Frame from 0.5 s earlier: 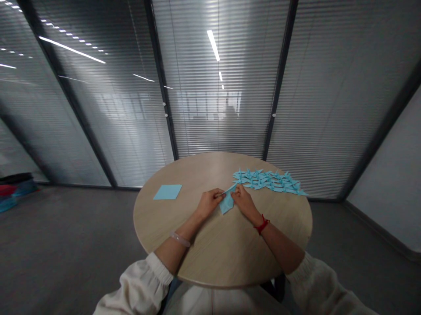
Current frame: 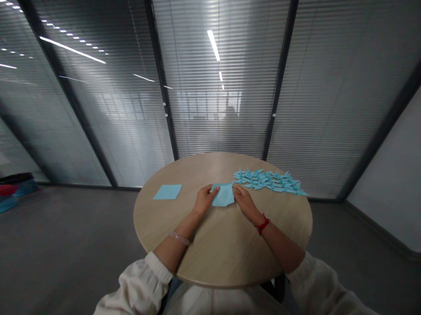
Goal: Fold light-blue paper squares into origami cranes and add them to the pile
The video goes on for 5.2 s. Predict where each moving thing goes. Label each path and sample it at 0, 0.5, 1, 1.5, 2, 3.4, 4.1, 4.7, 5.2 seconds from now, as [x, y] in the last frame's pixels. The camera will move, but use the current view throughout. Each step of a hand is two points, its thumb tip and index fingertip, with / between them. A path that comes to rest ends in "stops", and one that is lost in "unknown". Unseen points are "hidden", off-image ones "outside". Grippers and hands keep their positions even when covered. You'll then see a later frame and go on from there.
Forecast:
partly folded light-blue origami paper: [223, 195] [223, 192] [220, 189] [218, 186] [225, 190] [231, 206] [230, 205] stops
left hand: [220, 188]/[217, 195] [218, 186]/[217, 191] [214, 184]/[216, 188] [211, 181]/[214, 185] [223, 193]/[218, 185] [228, 200]/[233, 201] [227, 197]/[225, 202] [225, 194]/[223, 196] [226, 195]/[224, 197]
right hand: [234, 192]/[229, 190] [231, 192]/[228, 192] [230, 193]/[227, 191] [229, 193]/[227, 192] [239, 186]/[236, 183] [232, 190]/[228, 187] [232, 189]/[229, 189] [231, 196]/[228, 197] [229, 198]/[228, 198]

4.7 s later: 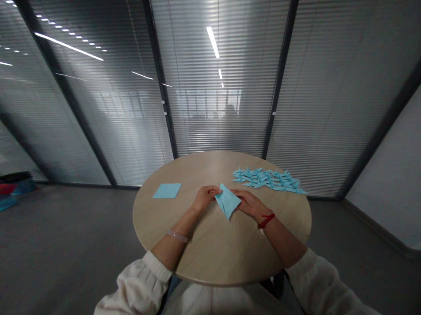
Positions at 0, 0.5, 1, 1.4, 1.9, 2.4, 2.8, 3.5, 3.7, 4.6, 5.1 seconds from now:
partly folded light-blue origami paper: [228, 201] [227, 203] [227, 206] [225, 201] [226, 200] [225, 198] [222, 194] [227, 198] stops
left hand: [225, 192]/[223, 194] [226, 192]/[224, 195] [227, 194]/[222, 200] [223, 188]/[218, 195] [223, 188]/[220, 192] [224, 189]/[222, 193] [219, 184]/[217, 190] [223, 188]/[224, 193] [225, 191]/[223, 197] stops
right hand: [231, 193]/[228, 195] [229, 196]/[228, 196] [226, 198]/[226, 198] [224, 198]/[224, 195] [224, 201]/[226, 198] stops

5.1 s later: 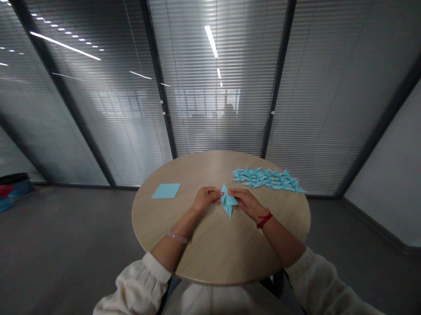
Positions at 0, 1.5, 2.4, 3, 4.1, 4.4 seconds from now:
partly folded light-blue origami paper: [228, 200] [221, 193] [224, 194] [225, 203] [221, 209] [219, 210]
left hand: [225, 193]/[222, 195] [215, 184]/[212, 185] [220, 186]/[222, 184] [223, 192]/[222, 191] [223, 190]/[222, 194] [223, 190]/[220, 196]
right hand: [230, 194]/[229, 198] [226, 192]/[223, 189] [228, 189]/[225, 185] [226, 194]/[224, 196] [223, 196]/[224, 200] [222, 198]/[223, 203]

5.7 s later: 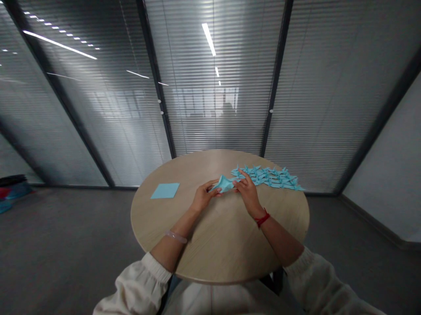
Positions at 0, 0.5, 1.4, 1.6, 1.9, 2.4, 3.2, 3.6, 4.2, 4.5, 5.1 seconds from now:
left hand: [223, 190]/[222, 180] [219, 186]/[217, 176] [215, 184]/[214, 179] [212, 182]/[212, 178] [210, 181]/[210, 178] [210, 180]/[211, 179] [219, 186]/[216, 179] [214, 182]/[212, 180] [204, 176]/[209, 176] [220, 187]/[217, 177] [220, 189]/[221, 188]
right hand: [235, 182]/[238, 171] [232, 185]/[230, 179] [233, 184]/[234, 178] [237, 182]/[236, 177] [236, 181]/[235, 178] [237, 181]/[235, 179] [230, 186]/[229, 184] [232, 185]/[231, 182] [237, 182]/[233, 179] [232, 189]/[230, 185] [231, 185]/[228, 180]

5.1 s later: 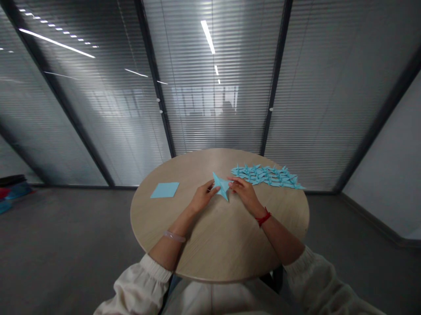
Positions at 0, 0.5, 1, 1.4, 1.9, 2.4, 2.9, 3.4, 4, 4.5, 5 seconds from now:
left hand: [220, 188]/[220, 187] [215, 185]/[214, 175] [211, 181]/[212, 179] [209, 181]/[211, 179] [215, 184]/[215, 177] [211, 180]/[212, 178] [210, 180]/[211, 180] [215, 182]/[213, 181] [218, 185]/[215, 184] [217, 184]/[215, 184] [217, 183]/[213, 180]
right hand: [231, 184]/[228, 179] [234, 182]/[232, 179] [234, 182]/[233, 179] [235, 182]/[234, 179] [238, 180]/[236, 177] [235, 182]/[235, 177] [236, 182]/[236, 179] [233, 184]/[233, 180] stops

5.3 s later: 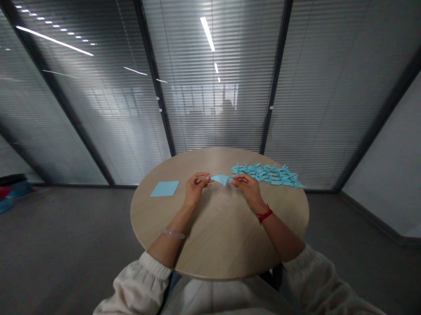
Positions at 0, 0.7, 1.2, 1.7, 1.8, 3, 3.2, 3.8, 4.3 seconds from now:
left hand: [210, 177]/[208, 175] [205, 175]/[207, 174] [216, 183]/[209, 169] [218, 184]/[215, 175] [219, 185]/[217, 179] [214, 184]/[217, 179] [211, 184]/[217, 178] [213, 185]/[210, 168] [218, 184]/[217, 174]
right hand: [233, 182]/[235, 179] [235, 180]/[238, 179] [237, 182]/[238, 181] [231, 187]/[230, 186] [232, 184]/[229, 185] [232, 178]/[226, 177] [228, 184]/[224, 178] [230, 186]/[230, 175] [230, 184]/[232, 171]

